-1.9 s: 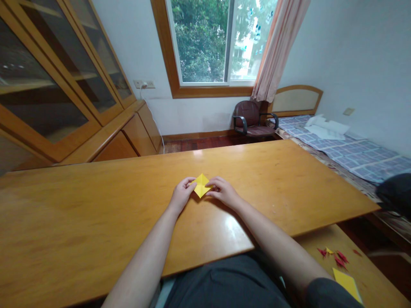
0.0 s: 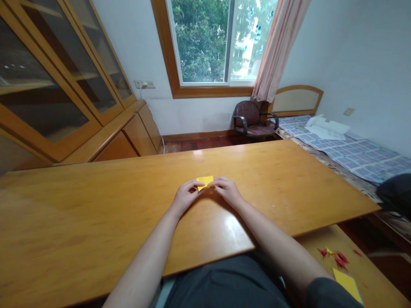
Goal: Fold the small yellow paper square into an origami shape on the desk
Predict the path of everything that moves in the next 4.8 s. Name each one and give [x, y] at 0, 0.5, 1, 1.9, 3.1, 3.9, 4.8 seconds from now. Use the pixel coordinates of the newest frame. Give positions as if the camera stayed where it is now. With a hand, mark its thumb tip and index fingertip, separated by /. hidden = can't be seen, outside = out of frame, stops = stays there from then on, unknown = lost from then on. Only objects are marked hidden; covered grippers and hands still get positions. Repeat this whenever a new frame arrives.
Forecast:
right hand: [212, 187]/[208, 186] [209, 189]/[208, 189] [210, 187]/[210, 189] [211, 185]/[210, 184] [212, 186]/[210, 181] [212, 186]/[212, 175] [212, 186]/[211, 177]

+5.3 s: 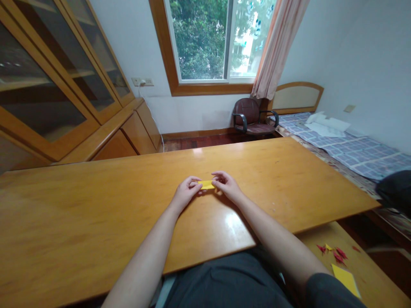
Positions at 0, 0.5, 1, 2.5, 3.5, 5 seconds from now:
right hand: [213, 182]/[212, 175] [213, 183]/[211, 178] [210, 186]/[206, 181] [211, 184]/[209, 178] [213, 181]/[214, 175] [211, 185]/[210, 176]

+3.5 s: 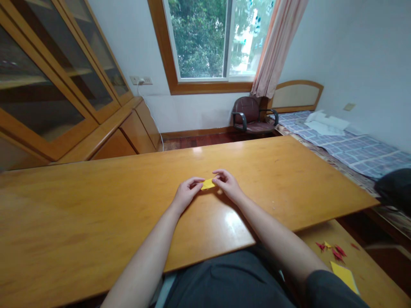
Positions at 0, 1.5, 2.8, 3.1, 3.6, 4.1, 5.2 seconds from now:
right hand: [213, 180]/[214, 174] [211, 184]/[210, 175] [212, 182]/[211, 175] [211, 182]/[211, 176] [211, 181]/[212, 181] [212, 180]/[213, 180] [211, 182]/[211, 183]

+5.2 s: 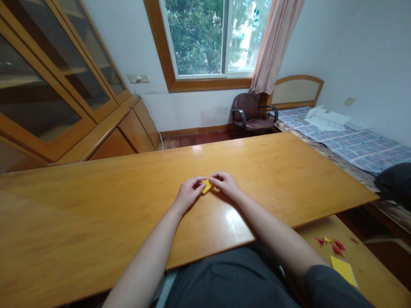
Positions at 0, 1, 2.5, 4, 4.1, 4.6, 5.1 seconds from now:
left hand: [205, 185]/[207, 181] [205, 185]/[207, 181] [201, 183]/[200, 175] [204, 183]/[207, 181] [205, 183]/[207, 181] [205, 184]/[205, 186] [205, 184]/[204, 187]

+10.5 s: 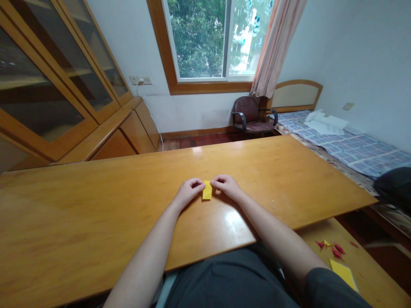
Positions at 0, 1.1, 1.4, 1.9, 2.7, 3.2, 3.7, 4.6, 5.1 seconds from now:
folded yellow paper: [207, 190] [209, 183] [208, 190] [205, 186] [202, 182] [206, 182] [202, 185] [207, 192] [207, 187]
left hand: [206, 186]/[204, 188] [203, 184]/[202, 186] [205, 185]/[204, 186] [201, 182]/[200, 185] [197, 178]/[197, 181] [202, 183]/[202, 185] [201, 182]/[200, 185] [207, 188]/[205, 191] [203, 185]/[202, 188]

